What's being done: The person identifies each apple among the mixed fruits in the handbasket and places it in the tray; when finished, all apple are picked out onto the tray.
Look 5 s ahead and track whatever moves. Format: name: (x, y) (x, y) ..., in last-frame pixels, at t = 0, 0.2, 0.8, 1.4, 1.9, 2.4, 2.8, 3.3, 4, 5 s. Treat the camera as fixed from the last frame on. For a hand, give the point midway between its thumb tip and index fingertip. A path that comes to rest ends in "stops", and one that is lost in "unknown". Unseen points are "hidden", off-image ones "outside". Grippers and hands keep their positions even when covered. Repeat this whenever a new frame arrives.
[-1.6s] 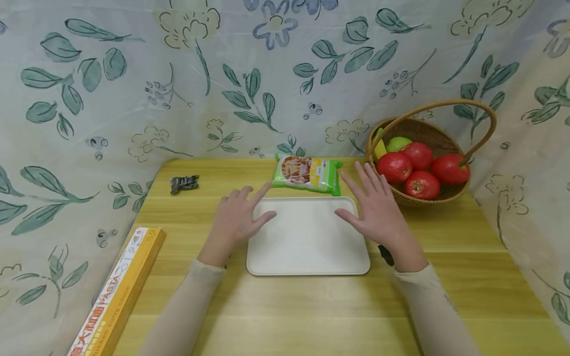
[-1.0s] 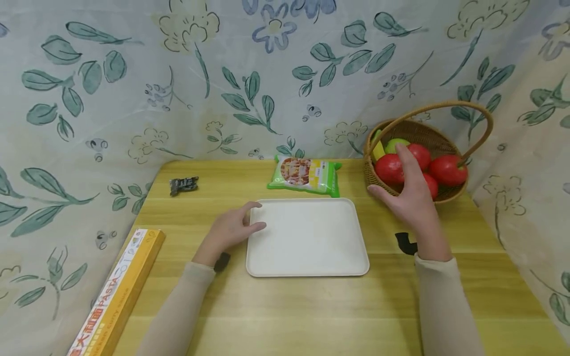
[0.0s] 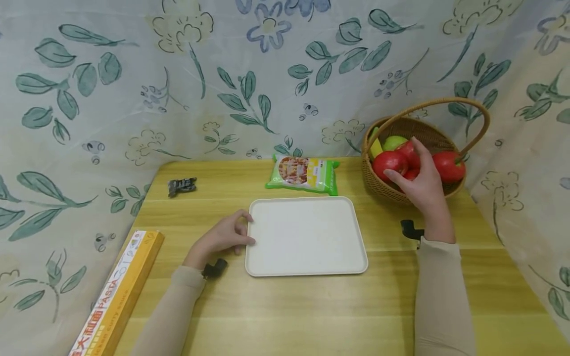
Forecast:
red apple: (389, 165) (389, 165) (389, 165) (389, 165) (391, 165) (395, 163) (396, 164) (370, 165) (324, 182) (271, 207)
right hand: (407, 154) (403, 155) (396, 160) (395, 163) (397, 161) (402, 161) (403, 157) (379, 164) (330, 187) (273, 209)

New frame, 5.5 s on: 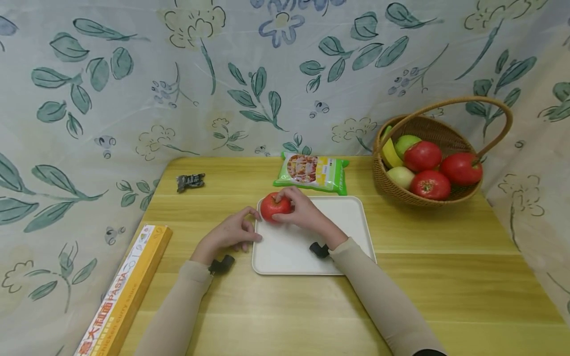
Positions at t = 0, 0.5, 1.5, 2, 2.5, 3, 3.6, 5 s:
red apple: (462, 168) (462, 168) (462, 168) (462, 168) (462, 168) (465, 166) (464, 166) (389, 164)
right hand: (278, 210) (280, 200) (442, 151) (482, 152) (482, 156) (476, 159) (475, 158) (392, 160)

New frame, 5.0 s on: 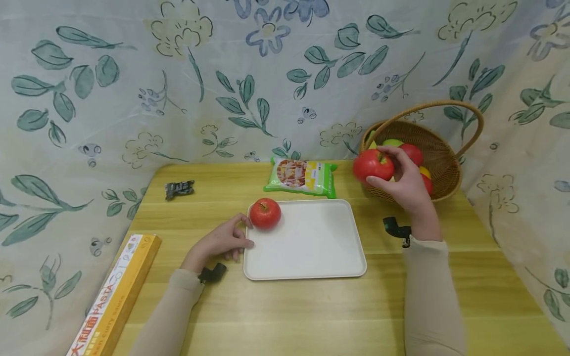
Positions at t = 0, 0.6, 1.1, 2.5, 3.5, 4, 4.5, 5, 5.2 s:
red apple: (373, 167) (332, 205) (334, 209) (334, 214) stops
right hand: (377, 163) (333, 202) (333, 208) (377, 182) (423, 172) (420, 177) (420, 178) (424, 166) (419, 167)

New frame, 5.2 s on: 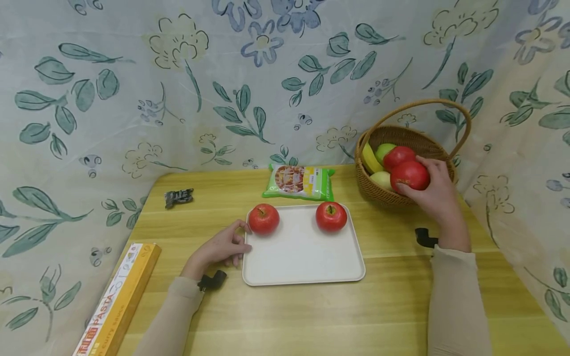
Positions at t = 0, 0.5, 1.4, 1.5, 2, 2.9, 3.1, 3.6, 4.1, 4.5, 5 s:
red apple: (410, 177) (396, 175) (375, 175) (364, 180) (325, 203) (275, 252) (270, 259) stops
right hand: (413, 170) (400, 171) (380, 165) (374, 167) (327, 192) (272, 251) (266, 258) (267, 264) (266, 259) (267, 254) (308, 206)

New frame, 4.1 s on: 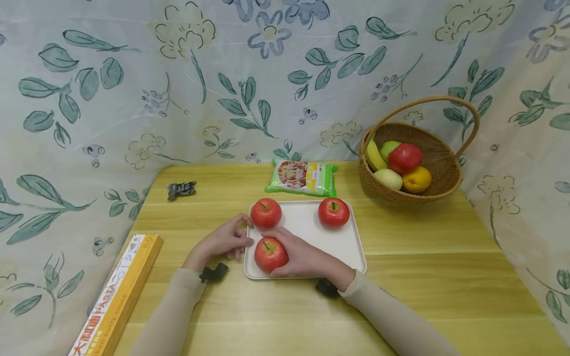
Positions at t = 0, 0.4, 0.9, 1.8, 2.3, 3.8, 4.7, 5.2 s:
red apple: (405, 157) (405, 157) (405, 157) (405, 157) (405, 157) (408, 157) (404, 150) (392, 163)
right hand: (268, 255) (270, 250) (312, 202) (418, 150) (420, 148) (420, 153) (413, 144) (399, 160)

